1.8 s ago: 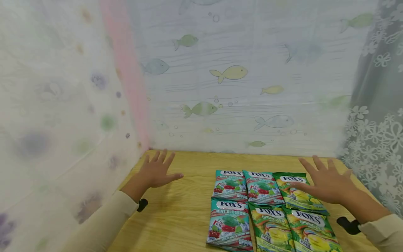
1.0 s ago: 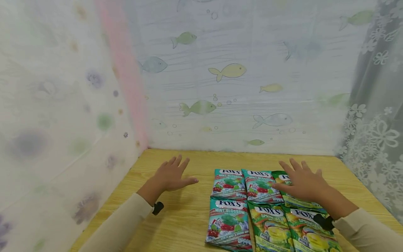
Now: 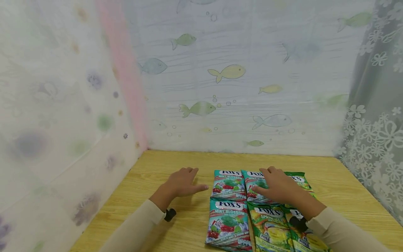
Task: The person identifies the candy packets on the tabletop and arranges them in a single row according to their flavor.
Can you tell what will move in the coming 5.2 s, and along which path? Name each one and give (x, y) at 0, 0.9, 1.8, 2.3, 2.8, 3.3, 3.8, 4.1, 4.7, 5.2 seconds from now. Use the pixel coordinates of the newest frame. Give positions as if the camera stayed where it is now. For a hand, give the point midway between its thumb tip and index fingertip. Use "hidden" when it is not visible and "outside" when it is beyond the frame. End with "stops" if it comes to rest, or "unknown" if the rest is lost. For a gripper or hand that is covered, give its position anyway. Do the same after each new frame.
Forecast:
teal Fox's Mint Blossom candy packet: (229, 185) (229, 185) (229, 185) (228, 185) (228, 185) (228, 185) (228, 185) (228, 185) (225, 182) (219, 175)
left hand: (201, 177) (210, 185) (216, 192) (217, 191) (216, 186) (213, 183) (217, 187) (217, 188) (214, 182) (207, 176)
right hand: (253, 179) (242, 187) (237, 191) (240, 192) (237, 193) (239, 189) (238, 191) (237, 190) (233, 191) (226, 178)

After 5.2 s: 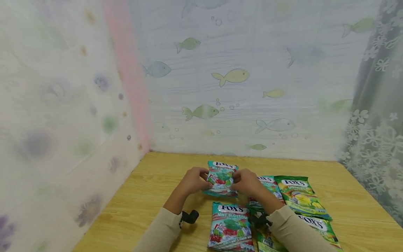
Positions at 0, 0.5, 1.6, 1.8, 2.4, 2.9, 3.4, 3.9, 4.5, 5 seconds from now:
teal Fox's Mint Blossom candy packet: (222, 178) (216, 176) (199, 170) (195, 170) (188, 179) (188, 181) (186, 180) (182, 176) (176, 174) (176, 175)
left hand: (210, 179) (202, 174) (184, 170) (179, 171) (172, 178) (171, 180) (170, 182) (165, 180) (158, 177) (158, 178)
right hand: (229, 182) (222, 177) (206, 170) (201, 171) (195, 177) (194, 179) (193, 181) (186, 179) (181, 176) (181, 178)

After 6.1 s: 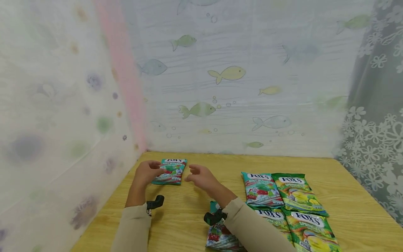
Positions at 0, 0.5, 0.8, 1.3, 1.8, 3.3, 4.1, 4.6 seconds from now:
left hand: (162, 167) (171, 162) (177, 161) (191, 162) (204, 168) (235, 192) (248, 190) (244, 190)
right hand: (185, 171) (194, 169) (204, 168) (226, 166) (246, 167) (265, 181) (267, 180) (261, 182)

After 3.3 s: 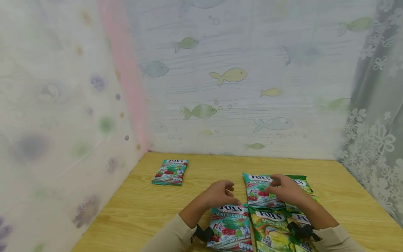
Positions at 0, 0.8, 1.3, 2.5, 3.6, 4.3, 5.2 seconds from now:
teal Fox's Mint Blossom candy packet: (260, 190) (262, 191) (259, 191) (260, 190) (247, 177) (235, 173) (222, 171)
left hand: (235, 193) (248, 191) (245, 191) (247, 190) (234, 175) (222, 170) (210, 169)
right hand: (265, 181) (268, 181) (262, 183) (263, 180) (256, 174) (245, 169) (231, 169)

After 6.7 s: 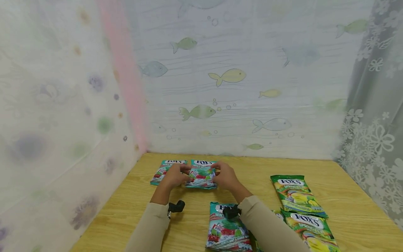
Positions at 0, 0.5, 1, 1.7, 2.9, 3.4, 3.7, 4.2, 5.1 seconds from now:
left hand: (191, 173) (187, 173) (184, 174) (183, 176) (183, 175) (187, 169) (197, 170) (207, 181) (213, 206)
right hand: (210, 173) (207, 175) (205, 176) (204, 175) (204, 176) (209, 172) (215, 172) (222, 180) (239, 204)

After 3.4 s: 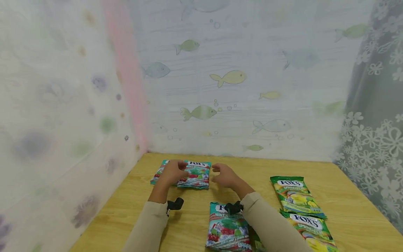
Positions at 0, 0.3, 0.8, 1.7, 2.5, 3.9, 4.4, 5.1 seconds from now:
teal Fox's Mint Blossom candy packet: (228, 227) (228, 227) (228, 227) (228, 227) (228, 226) (227, 222) (227, 218) (227, 212)
left hand: (188, 169) (197, 170) (207, 181) (213, 205) (215, 211) (214, 212) (214, 209) (213, 204)
right hand: (210, 172) (215, 173) (223, 180) (238, 204) (238, 217) (235, 217) (235, 213) (233, 208)

